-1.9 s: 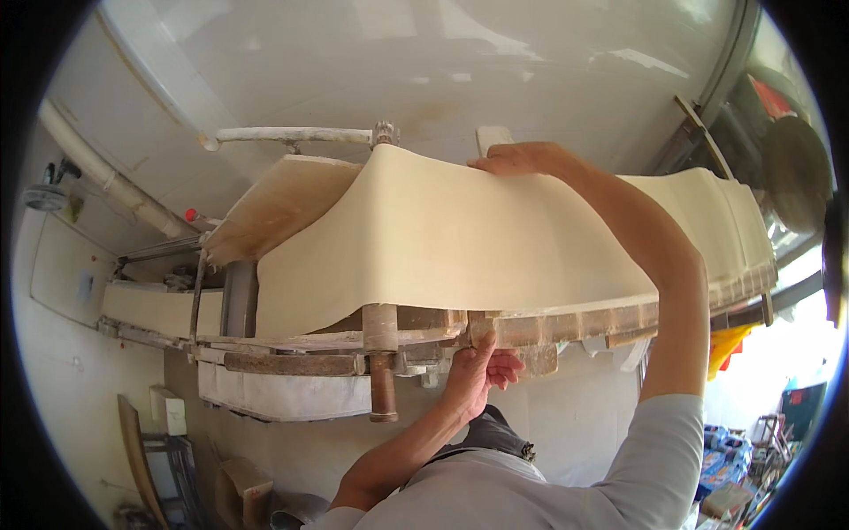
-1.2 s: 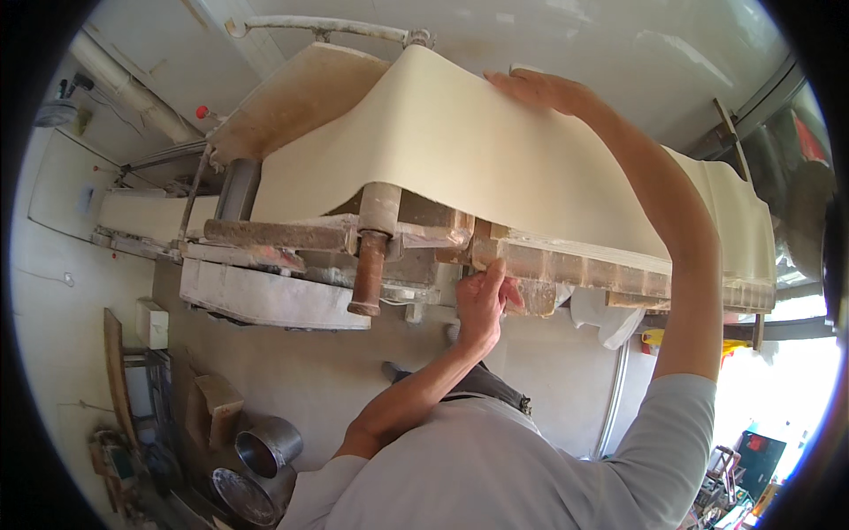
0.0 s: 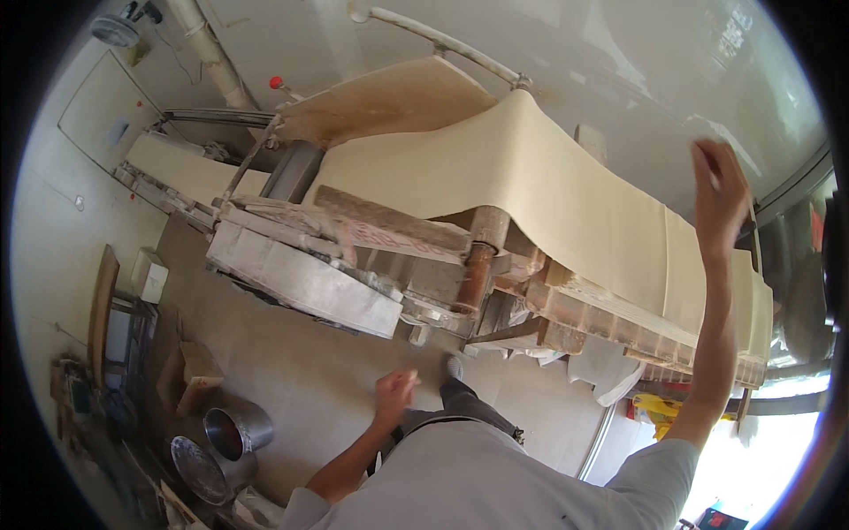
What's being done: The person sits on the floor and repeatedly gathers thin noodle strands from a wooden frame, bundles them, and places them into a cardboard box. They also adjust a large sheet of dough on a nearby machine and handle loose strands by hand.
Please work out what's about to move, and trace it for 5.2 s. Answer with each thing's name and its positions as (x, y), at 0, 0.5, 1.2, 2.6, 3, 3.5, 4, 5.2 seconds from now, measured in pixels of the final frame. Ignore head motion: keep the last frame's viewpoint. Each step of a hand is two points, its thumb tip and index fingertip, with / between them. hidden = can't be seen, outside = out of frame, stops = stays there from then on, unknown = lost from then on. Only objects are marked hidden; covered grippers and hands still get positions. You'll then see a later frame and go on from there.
left hand: (409, 376)/(414, 386) (308, 457)/(308, 459) (259, 433)/(261, 434) (149, 335)/(152, 337) (148, 336)/(150, 339) (131, 294)/(133, 294) (130, 276)/(132, 278) (133, 247)/(134, 246)
right hand: (694, 156)/(695, 153) (449, 388)/(447, 382) (376, 376)/(377, 379) (226, 302)/(226, 307) (186, 264)/(186, 270) (172, 301)/(172, 305) (169, 284)/(169, 288) (180, 228)/(183, 227)

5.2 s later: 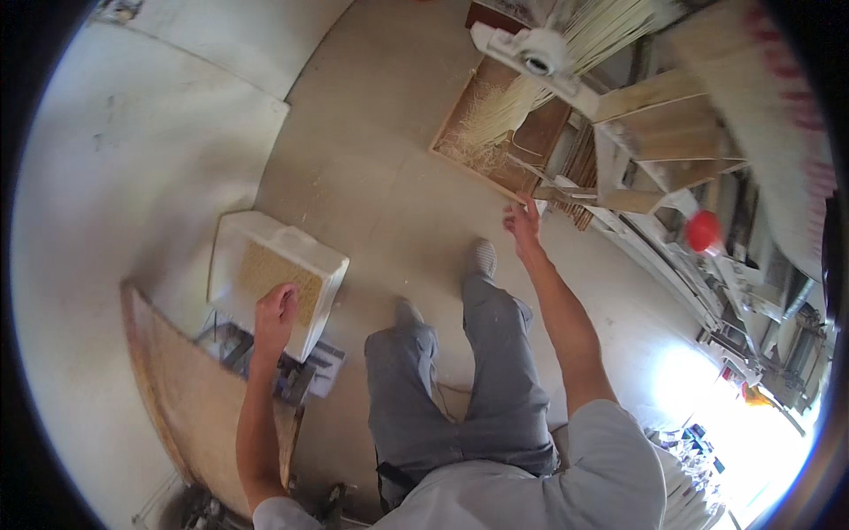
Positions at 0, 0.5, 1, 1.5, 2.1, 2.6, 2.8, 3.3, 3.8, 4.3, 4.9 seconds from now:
wooden stick draped with noodles: (511, 109) (511, 109) (511, 109) (511, 109) (511, 109) (511, 109) (511, 109) (511, 109) (511, 109) (527, 98) (507, 88)
thin wooden noodle stick: hidden hidden hidden hidden hidden hidden (594, 219) (596, 270) (565, 333) (552, 334) (529, 306)
left hand: (296, 298)/(297, 291) (310, 319)/(312, 295) (302, 318)/(302, 295) (305, 317)/(302, 297) (305, 315)/(309, 288) (318, 312)/(319, 290) (315, 309)/(321, 288) (384, 206)/(385, 197) (498, 144)/(486, 145) (523, 124)/(520, 131) (489, 120)/(481, 129)
right hand: (516, 209)/(517, 202) (498, 156)/(501, 156) (508, 156)/(513, 153) (492, 177)/(495, 176) (497, 197)/(499, 194) (591, 220)/(593, 222) (591, 222)/(591, 224) (583, 302)/(579, 306) (557, 363)/(555, 366) (540, 369)/(537, 374) (523, 352)/(517, 358)

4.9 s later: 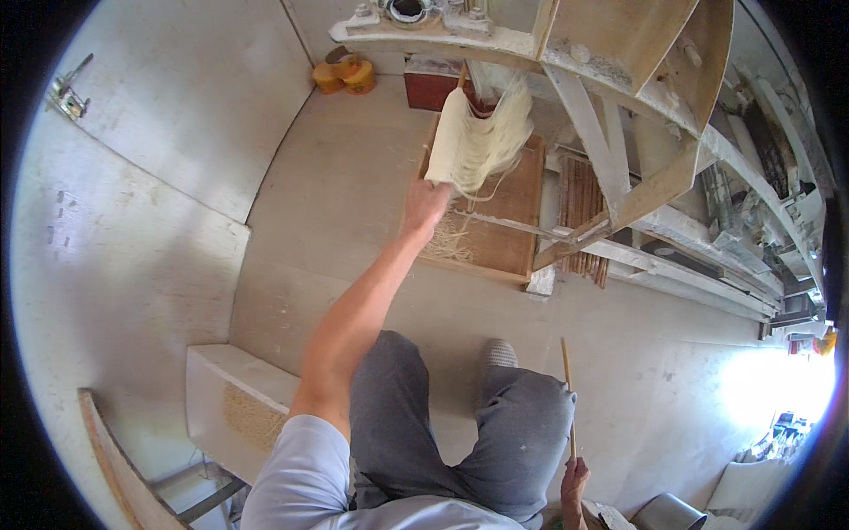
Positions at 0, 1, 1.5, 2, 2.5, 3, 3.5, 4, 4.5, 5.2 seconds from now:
wooden stick draped with noodles: (451, 136) (423, 219) (423, 229) (424, 222) stops
thin wooden noodle stick: (569, 401) (458, 112) (414, 127) (449, 126) (491, 135) (483, 147) (481, 147) (479, 148) (485, 154) (477, 150)
left hand: (447, 186)/(442, 202) (423, 289)/(421, 290) (418, 300)/(416, 294) (425, 306)/(423, 296) (426, 307)/(423, 297) (428, 306)/(426, 296) (427, 302)/(425, 293) (416, 299)/(414, 289) stops
right hand: (575, 457)/(570, 466) (448, 142)/(447, 156) (409, 182)/(416, 173) (452, 180)/(454, 192) (489, 180)/(489, 191) (475, 188)/(481, 196) (424, 157)/(422, 149) (479, 218)/(487, 223) (502, 94)/(492, 101) (459, 173)/(461, 174)

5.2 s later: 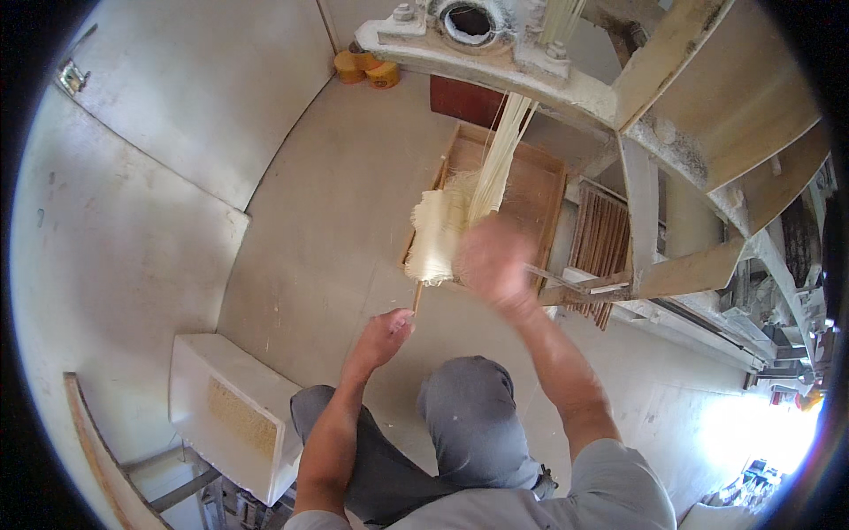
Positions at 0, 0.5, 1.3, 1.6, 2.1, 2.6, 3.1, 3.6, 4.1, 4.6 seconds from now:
wooden stick draped with noodles: (432, 238) (431, 240) (434, 225) (439, 213) (409, 221) (370, 256) (337, 310) outside hidden hidden
left hand: (411, 327)/(409, 314) (396, 323)/(398, 315) (417, 243)/(421, 268) (415, 238)/(412, 268) (375, 277)/(382, 306) (341, 320)/(351, 345) (314, 398)/(326, 416) unknown
right hand: (482, 211)/(484, 211) (479, 138)/(503, 122) (475, 374)/(478, 371) (481, 337)/(484, 326) (379, 265)/(375, 265) (410, 234)/(405, 233) (355, 239)/(361, 240) (361, 457)/(365, 453) outside outside

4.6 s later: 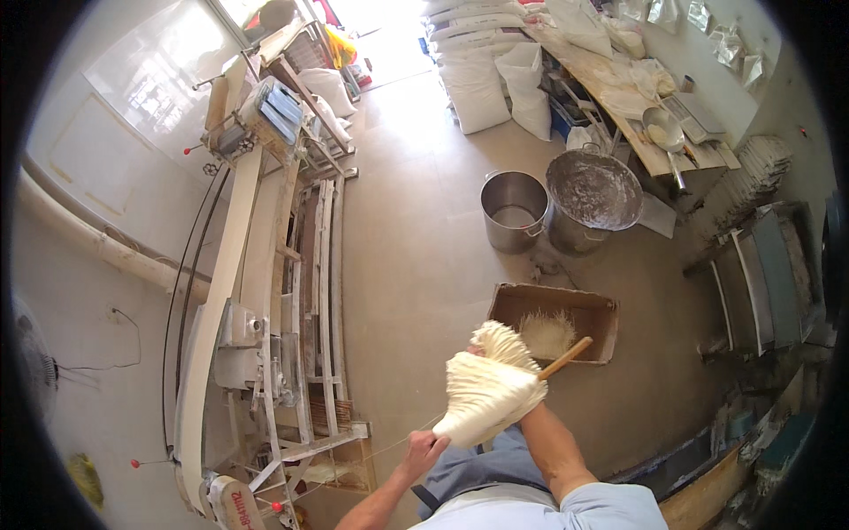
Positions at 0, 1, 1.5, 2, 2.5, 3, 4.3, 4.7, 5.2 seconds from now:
wooden stick draped with noodles: (488, 395) (555, 309) (541, 322) stops
loose noodle strands: hidden (549, 339) (549, 339) (550, 341) (608, 289) (608, 317) (352, 391) (354, 385) (368, 484)
left hand: (450, 439)/(439, 445) (536, 309)/(522, 310) (531, 339)/(523, 341) (534, 333)/(534, 331) (526, 338)/(527, 327) (568, 327)/(565, 328) (315, 442)/(315, 441) (405, 421)/(404, 411) outside
right hand: (493, 386)/(492, 387) (555, 344)/(556, 345) (526, 363)/(526, 366) (540, 351)/(541, 355) (615, 284)/(614, 290) (646, 298)/(648, 296) (383, 333)/(385, 328) (255, 438)/(257, 428) (354, 423)/(358, 424)

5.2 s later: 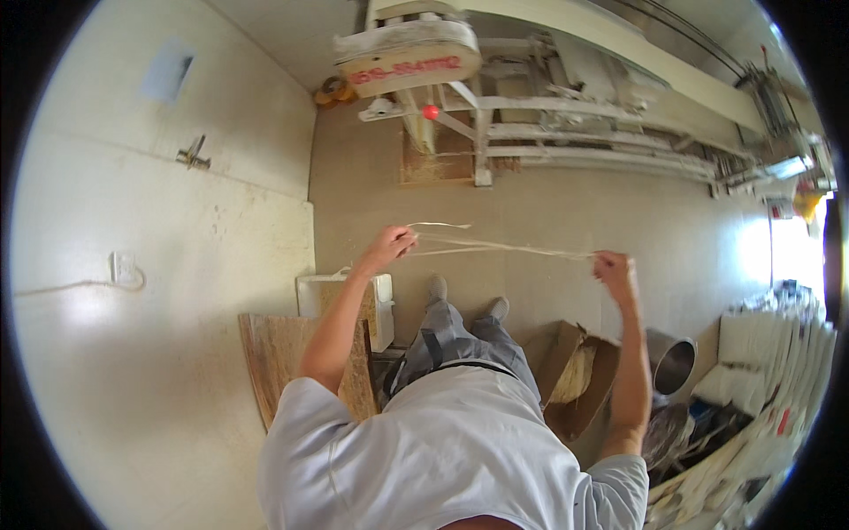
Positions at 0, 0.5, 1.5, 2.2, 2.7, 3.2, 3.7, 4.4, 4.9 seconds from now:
loose noodle strands: (497, 246) (398, 239) hidden hidden hidden hidden hidden hidden hidden
left hand: (416, 238)/(414, 249) (344, 248)/(345, 256) (375, 272)/(375, 270) (382, 301)/(385, 298) (376, 281)/(379, 280) (375, 263)/(377, 266) (398, 259)/(400, 260) (412, 290)/(413, 288) (411, 306)/(411, 302)
right hand: (597, 260)/(593, 261) (452, 218)/(451, 219) (453, 254)/(454, 256) (560, 352)/(555, 355) (521, 384)/(518, 381) (499, 395)/(495, 395) (516, 388)/(512, 388) (583, 363)/(579, 362) (566, 352)/(562, 355)

